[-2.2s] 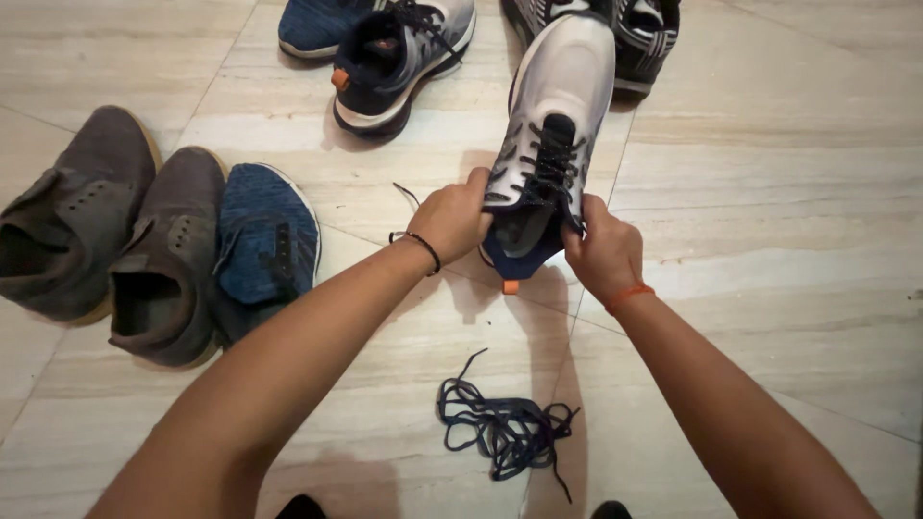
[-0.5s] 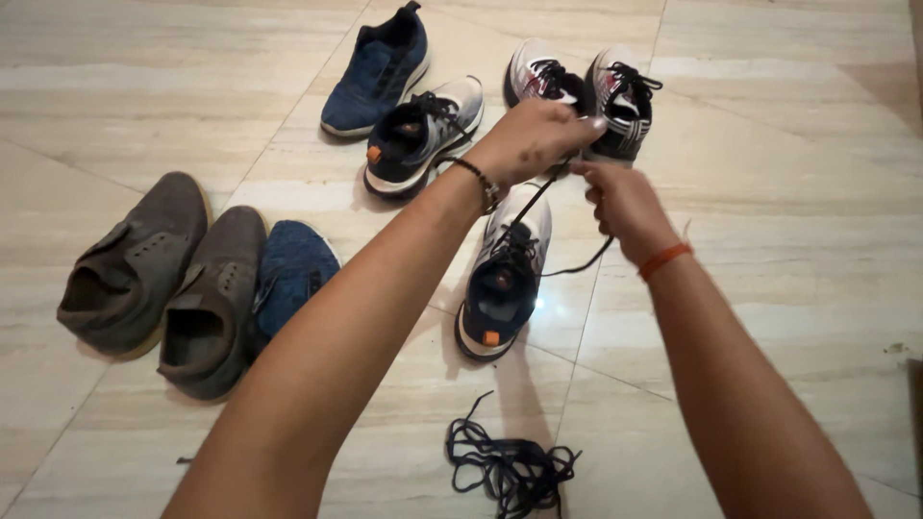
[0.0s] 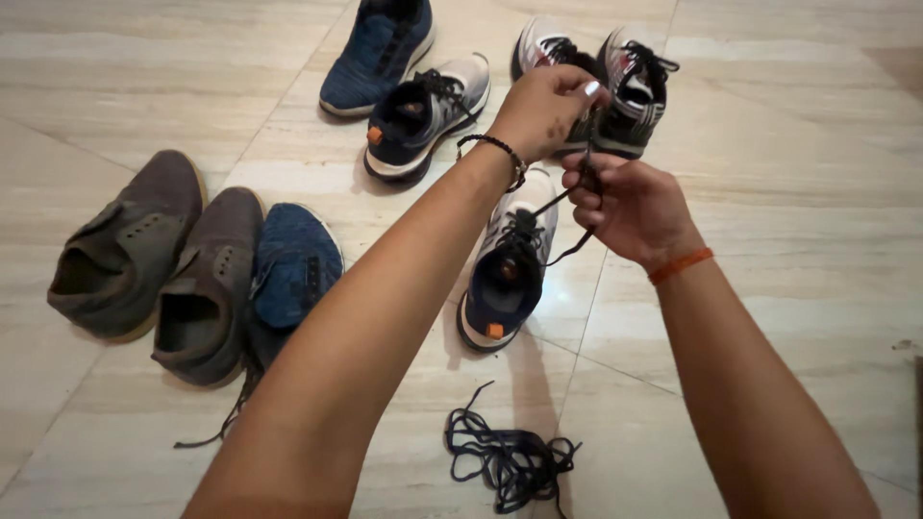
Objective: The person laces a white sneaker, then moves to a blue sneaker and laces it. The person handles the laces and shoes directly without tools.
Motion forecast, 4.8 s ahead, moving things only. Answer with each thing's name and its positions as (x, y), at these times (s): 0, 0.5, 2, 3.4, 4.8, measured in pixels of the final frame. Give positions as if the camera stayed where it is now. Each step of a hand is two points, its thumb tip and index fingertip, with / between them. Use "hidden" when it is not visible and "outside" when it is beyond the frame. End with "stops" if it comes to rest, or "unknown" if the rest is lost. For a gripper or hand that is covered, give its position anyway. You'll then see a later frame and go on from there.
white and navy sneaker with orange heel tab: (508, 262) (513, 256) (517, 242) stops
left hand: (599, 84)/(603, 99) (522, 202)/(534, 190) (506, 258)/(491, 240) (524, 221)/(536, 217) (516, 219)/(524, 211)
right hand: (601, 172)/(578, 168) (560, 207)/(553, 202) (551, 262)/(556, 269) (545, 223)/(534, 215) (535, 223)/(546, 219)

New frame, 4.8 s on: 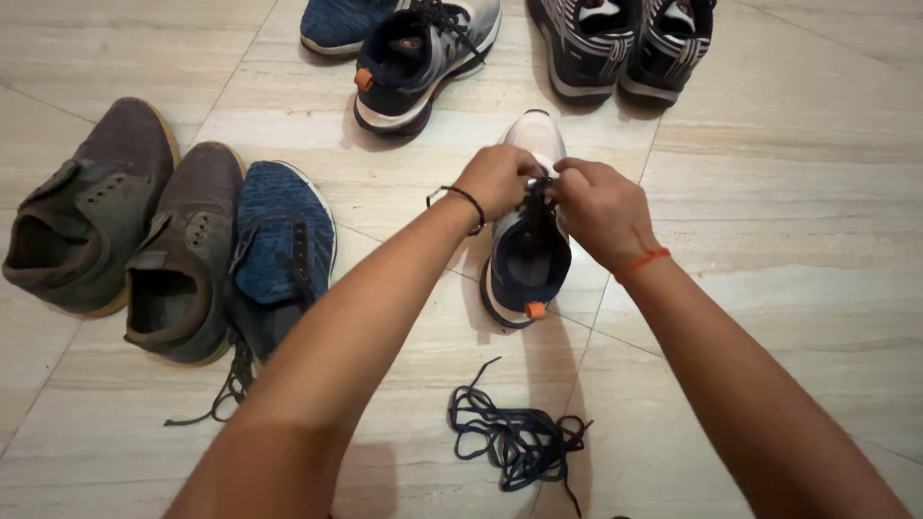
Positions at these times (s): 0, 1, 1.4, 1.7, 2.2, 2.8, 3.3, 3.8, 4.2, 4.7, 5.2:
white and navy sneaker with orange heel tab: (526, 223) (665, 217) (692, 206) (691, 190) (735, 219) (754, 192) (754, 192) (754, 192) (787, 175) (802, 128) (783, 125)
white and navy sneaker with orange heel tab: (424, 61) (428, 45) (448, 57) (544, 130) (638, 187) (696, 159) (696, 159) (696, 159) (707, 158) (721, 118) (722, 98)
striped white, black and red sneaker: (583, 43) (583, 43) (583, 43) (583, 43) (583, 43) (583, 43) (592, 52) (555, 42) (561, 15) (582, 40) (558, 32)
striped white, black and red sneaker: (666, 48) (666, 48) (666, 48) (666, 48) (666, 48) (666, 48) (666, 48) (637, 49) (634, 43) (655, 74) (649, 60)
blue knit sneaker: (343, 23) (343, 23) (343, 23) (343, 23) (343, 23) (343, 23) (343, 23) (343, 23) (343, 23) (343, 23) outside
left hand: (529, 183)/(539, 173) (441, 129)/(435, 101) (424, 121)/(430, 115) (546, 209)/(552, 202) (653, 268)/(668, 259) (616, 103)/(610, 92) (542, 74)/(544, 56) (568, 141)/(576, 51) (606, 112)/(643, 55) (628, 144)/(646, 111) (378, 24)/(379, 4)
right hand: (552, 192)/(565, 188) (715, 232)/(710, 216) (704, 245)/(717, 215) (691, 231)/(703, 223) (717, 251)/(720, 249) (781, 123)/(791, 94) (635, 117)/(650, 74) (577, 129)/(589, 69) (696, 217)/(747, 251) (751, 167)/(777, 175) (511, 35)/outside

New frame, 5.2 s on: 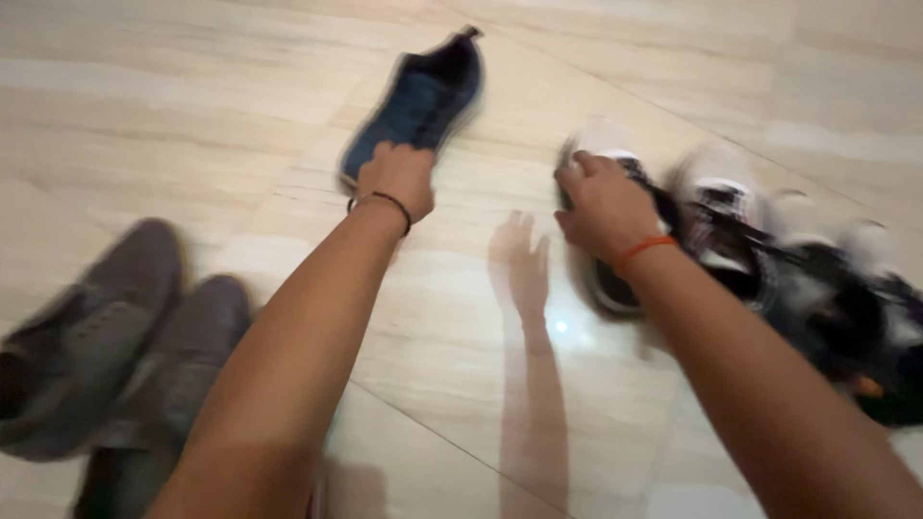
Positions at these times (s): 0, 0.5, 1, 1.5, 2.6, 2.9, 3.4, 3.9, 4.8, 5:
blue knit sneaker: (415, 112) (463, 140) (461, 253) (535, 369) (568, 407) (609, 404) (765, 460) (448, 380) (538, 401) (540, 406)
blue knit sneaker: (311, 396) (311, 396) (282, 451) (376, 397) (457, 438) (511, 410) (627, 470) (643, 460) stops
left hand: (428, 188)/(431, 168) (334, 202)/(343, 193) (336, 345)/(316, 326) (401, 354)/(398, 355) (462, 438)/(410, 438) (495, 401)/(483, 395) (603, 414)/(580, 417) (434, 361)/(416, 294) (494, 381)/(504, 365) (497, 377)/(508, 362)
right hand: (564, 209)/(563, 171) (452, 231)/(431, 180) (463, 320)/(415, 286) (551, 389)/(553, 367) (547, 423)/(612, 393) (605, 514)/(618, 421) outside/(819, 477) outside/(453, 431) outside outside

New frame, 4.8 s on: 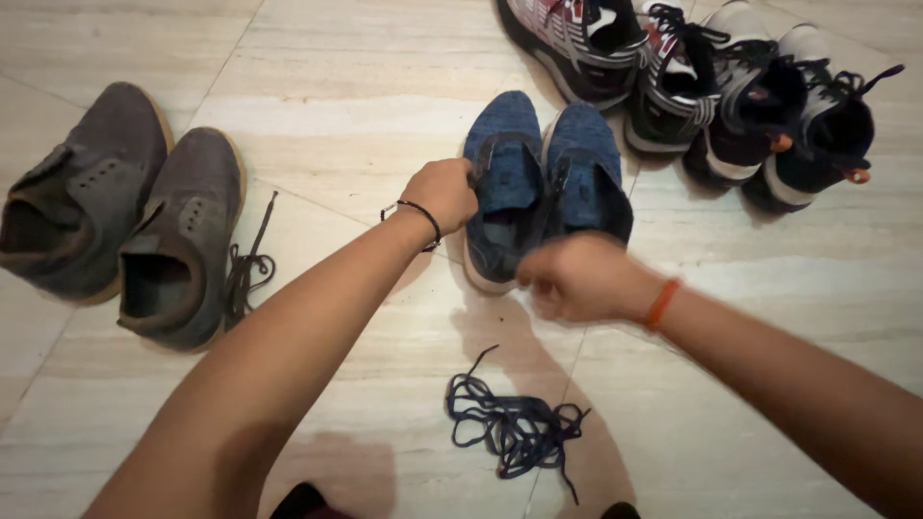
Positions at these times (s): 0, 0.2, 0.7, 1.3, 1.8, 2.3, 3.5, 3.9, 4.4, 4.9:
bunch of navy shoelaces: (515, 425) (511, 411) (578, 346) (903, 193) (699, 237) (837, 227) (650, 271) stops
single navy shoelace: hidden hidden hidden hidden hidden hidden (638, 135) (597, 88) (489, 57) (500, 101)
left hand: (464, 192)/(472, 182) (467, 184)/(475, 175) (538, 166)/(537, 160) (668, 144)/(654, 153) (739, 197)/(730, 186) (647, 197)/(645, 182) (643, 123)/(628, 109) (445, 73)/(439, 90) (479, 55)/(477, 55) (498, 97)/(495, 77)
right hand: (534, 306)/(513, 279) (541, 428)/(463, 366) (610, 309)/(598, 298) outside (801, 139)/(783, 156) outside (640, 140)/(619, 155) (752, 98)/(744, 117) (489, 65)/(483, 73) (509, 96)/(496, 89)

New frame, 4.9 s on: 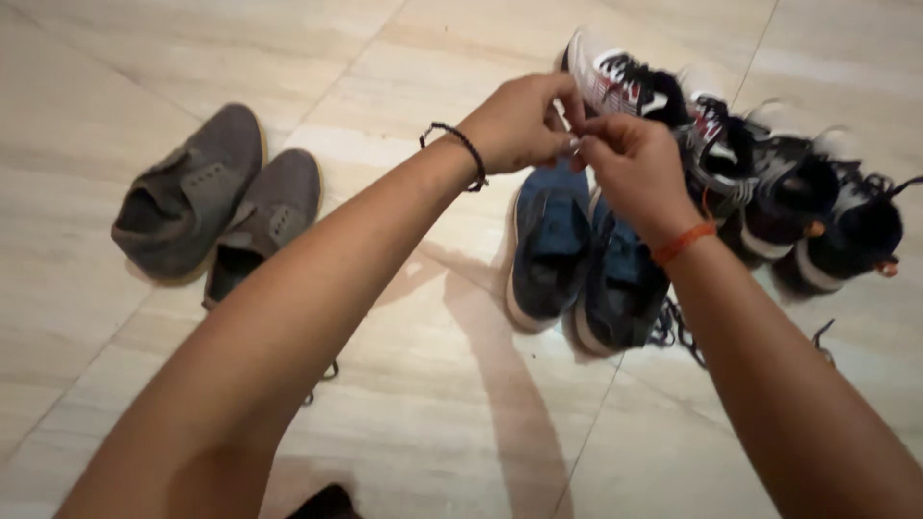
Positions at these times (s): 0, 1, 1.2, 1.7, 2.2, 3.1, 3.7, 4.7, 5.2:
blue knit sneaker: (549, 245) (541, 220) (538, 208) (542, 187) (516, 231) (502, 225) (501, 222) (527, 233) (528, 228)
single navy shoelace: (574, 144) (637, 215) (628, 217) (631, 220) (601, 213) (602, 207) (609, 210) (575, 202) (532, 194)
left hand: (574, 140)/(574, 124) (520, 243)/(509, 247) (502, 211)/(501, 201) (508, 195)/(498, 145) (476, 231)/(496, 198) (527, 193)/(532, 198) (524, 191)/(529, 191) (530, 202)/(534, 184) (513, 183)/(513, 184)
right hand: (583, 141)/(571, 134) (638, 208)/(634, 206) (597, 208)/(621, 221) (556, 211)/(566, 209) (592, 216)/(595, 202) (556, 198)/(552, 191) (556, 197)/(552, 192) (536, 206)/(545, 204) (535, 242)/(546, 243)

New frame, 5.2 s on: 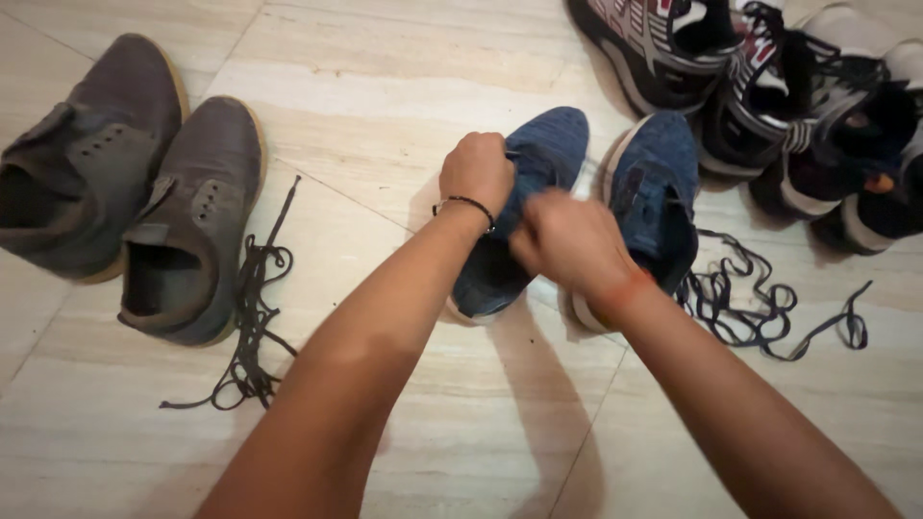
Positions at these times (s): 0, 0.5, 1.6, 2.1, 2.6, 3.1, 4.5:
blue knit sneaker: (519, 209) (520, 213) (507, 233) (531, 210) (522, 208) (523, 226) (523, 226)
single navy shoelace: (522, 180) (684, 132) (487, 187) (525, 159) (421, 210) (606, 149) outside
left hand: (499, 159)/(500, 158) (503, 163)/(512, 153) (367, 195)/(344, 184) (542, 156)/(538, 159) (383, 224)/(369, 227) (584, 171)/(604, 133) outside
right hand: (527, 240)/(540, 239) outside (690, 123)/(712, 114) (566, 175)/(582, 172) (559, 179)/(584, 176) (610, 150)/(612, 163) outside

